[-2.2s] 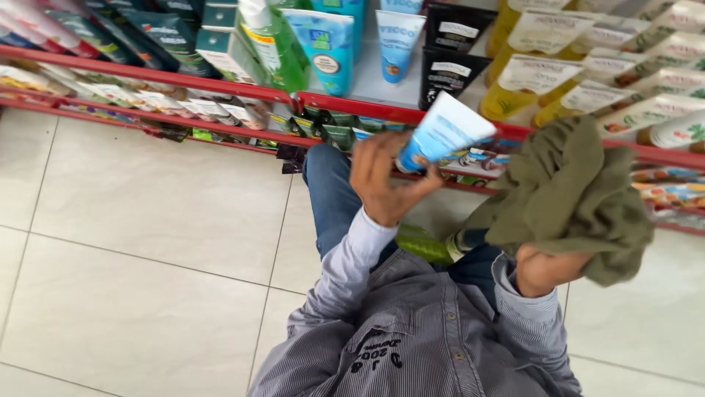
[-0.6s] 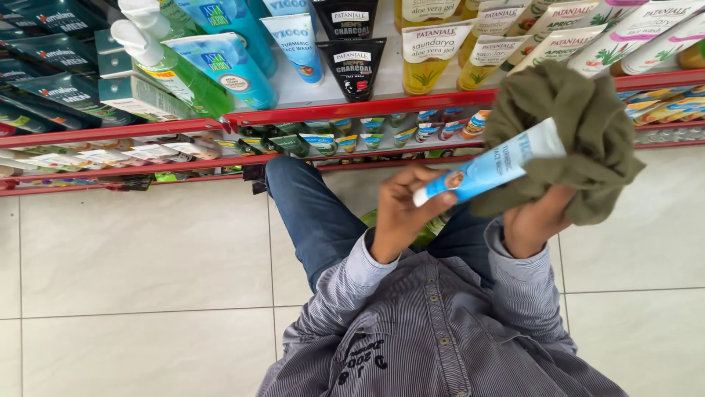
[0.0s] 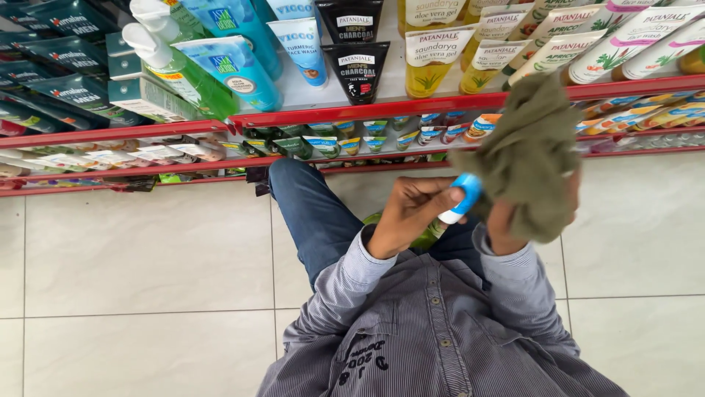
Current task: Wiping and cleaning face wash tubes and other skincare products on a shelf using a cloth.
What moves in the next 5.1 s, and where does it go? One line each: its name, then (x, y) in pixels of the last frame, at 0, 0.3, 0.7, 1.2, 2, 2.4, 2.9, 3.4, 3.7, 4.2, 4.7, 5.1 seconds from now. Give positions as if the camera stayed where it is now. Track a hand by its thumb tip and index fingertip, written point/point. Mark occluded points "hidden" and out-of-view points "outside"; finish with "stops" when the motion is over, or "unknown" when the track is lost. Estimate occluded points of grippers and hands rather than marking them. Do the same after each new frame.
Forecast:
olive green cloth: (531, 154) (582, 122) (591, 124) (488, 151) (462, 181) (483, 156) (515, 141) (517, 142) (502, 145) (490, 145) (481, 149) (477, 150)
blue Vicco face wash tube: (465, 193) (482, 158) (425, 151) (432, 201) (437, 158) (391, 164) (320, 109) (315, 101) (315, 99) (305, 92) stops
left hand: (454, 193)/(466, 197) (437, 180)/(465, 201) (438, 197)/(458, 163) (463, 185)/(454, 157) (422, 157)/(419, 126) (373, 166)/(368, 160) (304, 106)/(298, 88) (297, 103)/(294, 72) (299, 109)/(303, 73) (286, 78)/(285, 42) (301, 39)/(305, 31) (279, 35)/(297, 26)
right hand: (495, 175)/(522, 148) (563, 139)/(615, 120) (614, 150)/(632, 120) (480, 166)/(499, 130) (481, 146)/(455, 127) (465, 150)/(489, 126) (504, 144)/(549, 118) (512, 146)/(563, 116) (495, 150)/(542, 119) (484, 146)/(525, 116) (475, 150)/(514, 116) (472, 148)/(508, 118)

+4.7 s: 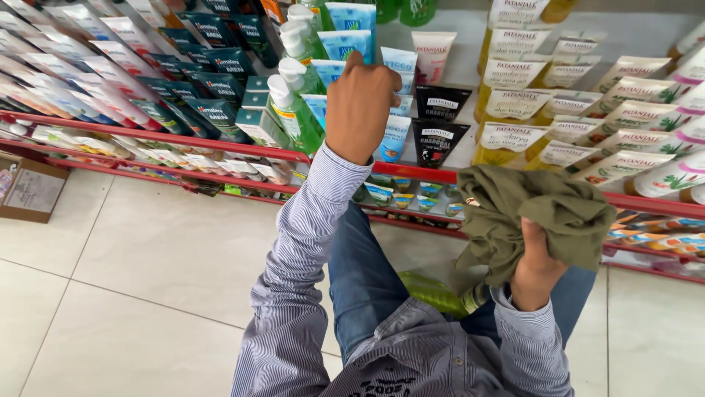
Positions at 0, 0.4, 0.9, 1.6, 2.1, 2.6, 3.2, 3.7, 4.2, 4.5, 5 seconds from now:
olive green cloth: (531, 215) (527, 215) (545, 209) (505, 220) (515, 219) (570, 211) (572, 214) (610, 235) (582, 236) (563, 229) (562, 228)
blue Vicco face wash tube: (402, 105) (396, 98) (380, 88) (462, 203) (473, 205) (523, 222) (526, 252) (519, 235) (414, 122) (403, 103) (402, 106)
left hand: (389, 92)/(394, 87) (375, 87)/(390, 83) (360, 91)/(353, 78) (448, 219)/(449, 219) (460, 223)/(462, 220) (457, 218)/(451, 221) (477, 272)/(457, 272) (463, 229)/(443, 229) (372, 142)/(367, 151) (370, 109)/(389, 97) (395, 95)/(407, 82)
right hand: (525, 214)/(570, 192) (523, 213)/(563, 193) (531, 224)/(559, 204) (472, 273)/(491, 235) (494, 244)/(513, 233) (587, 229)/(583, 193) (586, 228)/(586, 200) (595, 266)/(621, 232) (571, 239)/(616, 211) (560, 236)/(581, 204) (559, 234)/(580, 204)

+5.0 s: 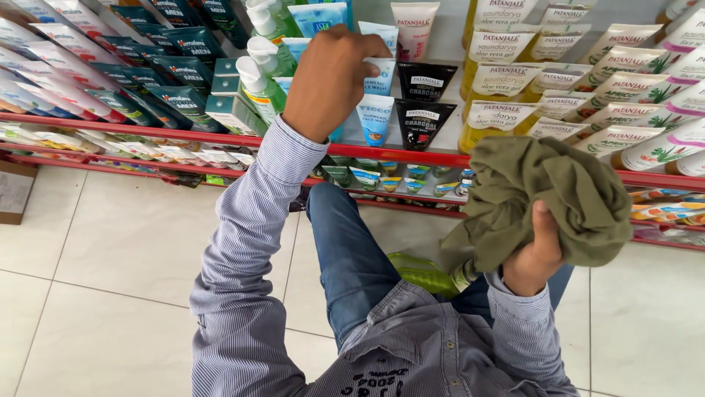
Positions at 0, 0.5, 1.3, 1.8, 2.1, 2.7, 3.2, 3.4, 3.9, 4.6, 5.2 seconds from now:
olive green cloth: (545, 198) (539, 198) (534, 199) (537, 198) (540, 198) (537, 204) (536, 191) (458, 215) (499, 244) (512, 266) (468, 275)
blue Vicco face wash tube: (383, 42) (383, 42) (383, 42) (383, 42) (379, 51) hidden (432, 218) (407, 228) (439, 255) (459, 267) (457, 273)
left hand: (372, 66)/(384, 50) (367, 77)/(370, 67) (375, 62)/(368, 57) (376, 52)/(368, 40) (371, 43)/(368, 38) (362, 37)/(356, 38) (370, 177)/(358, 184) (401, 211)/(392, 217) (391, 242)/(386, 240) (420, 286)/(411, 286) (444, 292)/(450, 269)
right hand: (542, 205)/(563, 174) (536, 201)/(556, 170) (529, 200)/(551, 168) (535, 203)/(550, 172) (537, 203)/(555, 172) (531, 206)/(552, 177) (506, 230)/(523, 188) (431, 273)/(440, 213) (497, 250)/(503, 218) (501, 263)/(516, 244) (466, 283)/(471, 255)

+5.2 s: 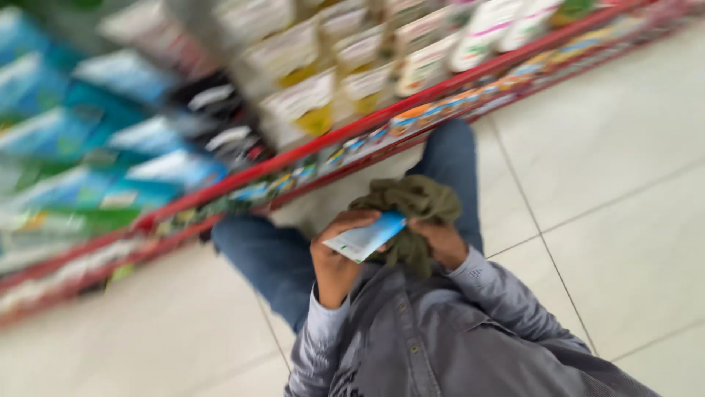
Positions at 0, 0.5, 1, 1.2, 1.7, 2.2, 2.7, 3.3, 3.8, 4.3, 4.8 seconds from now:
olive green cloth: (413, 210) (422, 203) (425, 207) (433, 201) (452, 202) (446, 207) (457, 180) (453, 142) (470, 121) (360, 167) (372, 188)
blue Vicco face wash tube: (366, 236) (441, 191) (451, 201) (453, 208) (444, 219) (454, 201) (411, 201) (391, 209) (208, 279) outside (66, 113)
left hand: (386, 246)/(376, 226) (414, 214)/(421, 176) (415, 235)/(412, 177) (413, 232)/(412, 179) (417, 247)/(424, 201) (405, 234)/(406, 193) (408, 240)/(390, 208) (398, 231)/(383, 203) (276, 218)/(227, 211) (95, 126)/(27, 118) (127, 73)/(98, 75)
right hand: (413, 218)/(407, 189) (439, 217)/(422, 212) (401, 245)/(434, 173) (401, 234)/(435, 173) (434, 224)/(445, 175) (416, 223)/(427, 194) (428, 196)/(444, 159) (427, 166)/(442, 122) (460, 146)/(495, 77) (390, 182)/(369, 181) (390, 172)/(389, 181)

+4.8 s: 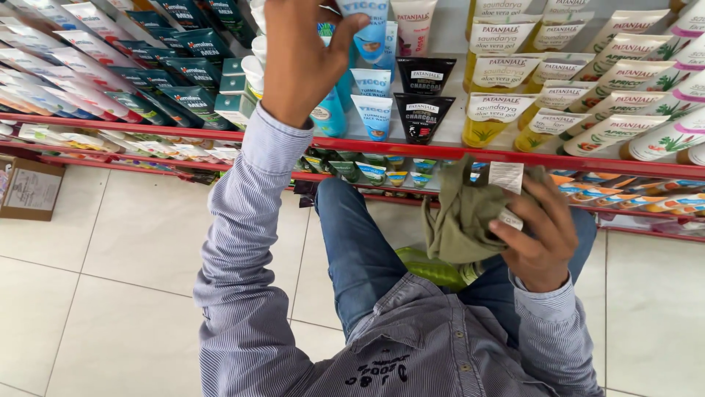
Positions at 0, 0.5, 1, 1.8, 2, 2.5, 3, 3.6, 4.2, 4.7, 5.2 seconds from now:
olive green cloth: (471, 215) (464, 218) (477, 229) (473, 237) (473, 237) (462, 235) (462, 243) (460, 244) (465, 243) (491, 221) (440, 209)
blue Vicco face wash tube: (366, 24) (378, 38) (374, 51) (371, 57) stops
blue Vicco face wash tube: (389, 42) (389, 42) (389, 42) (389, 42) (389, 42) (389, 42) (389, 42) (389, 42) (372, 27) (313, 18) (463, 171)
left hand: (360, 19)/(344, 9) (367, 27)/(363, 10) (361, 39)/(361, 35) (365, 56)/(363, 39) (370, 54)/(368, 38) (383, 50)/(379, 38) (382, 53)/(382, 43) (382, 49)/(377, 39) (362, 31)/(361, 18) (302, 28)/(292, 19) (402, 225)/(393, 231)
right hand: (494, 212)/(493, 218) (498, 223)/(493, 212) (483, 228)/(529, 203) (480, 230)/(503, 213) (483, 230)/(504, 216) (476, 227)/(492, 214) (473, 231)/(491, 216) (470, 234)/(489, 220) (474, 233)/(492, 218) (488, 240)/(526, 202) (456, 234)/(467, 202)

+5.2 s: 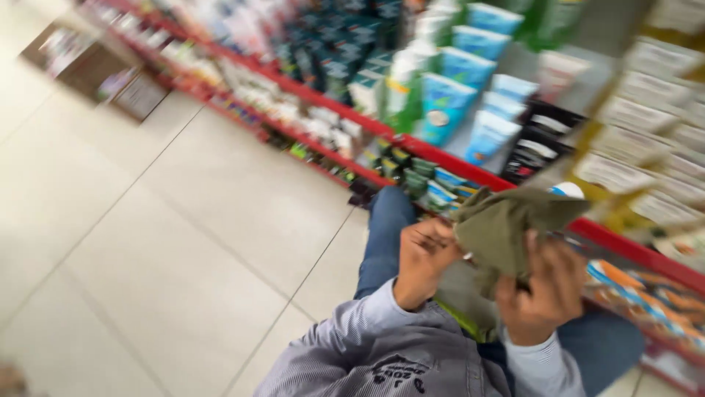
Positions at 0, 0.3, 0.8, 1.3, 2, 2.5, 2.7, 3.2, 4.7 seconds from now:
olive green cloth: (507, 232) (487, 221) (460, 200) (485, 196) (478, 231) (472, 226) (475, 231) (485, 228) (647, 280)
blue Vicco face wash tube: (564, 193) (444, 227) (404, 223) (391, 219) (416, 276) (415, 264) (433, 275) (431, 271) (521, 41)
left hand: (462, 235)/(451, 238) (428, 243)/(423, 239) (384, 239)/(381, 236) (352, 218)/(350, 211) (382, 233)/(380, 225) (403, 225)/(404, 223) (426, 249)/(434, 243) (428, 258)/(438, 251) (495, 38)/(519, 15)
right hand: (513, 260)/(537, 232) (489, 235)/(502, 213) (458, 201)/(469, 178) (503, 209)/(498, 176) (490, 247)/(486, 211) (476, 244)/(471, 218) (478, 247)/(475, 216) (488, 243)/(487, 211) (650, 313)/outside

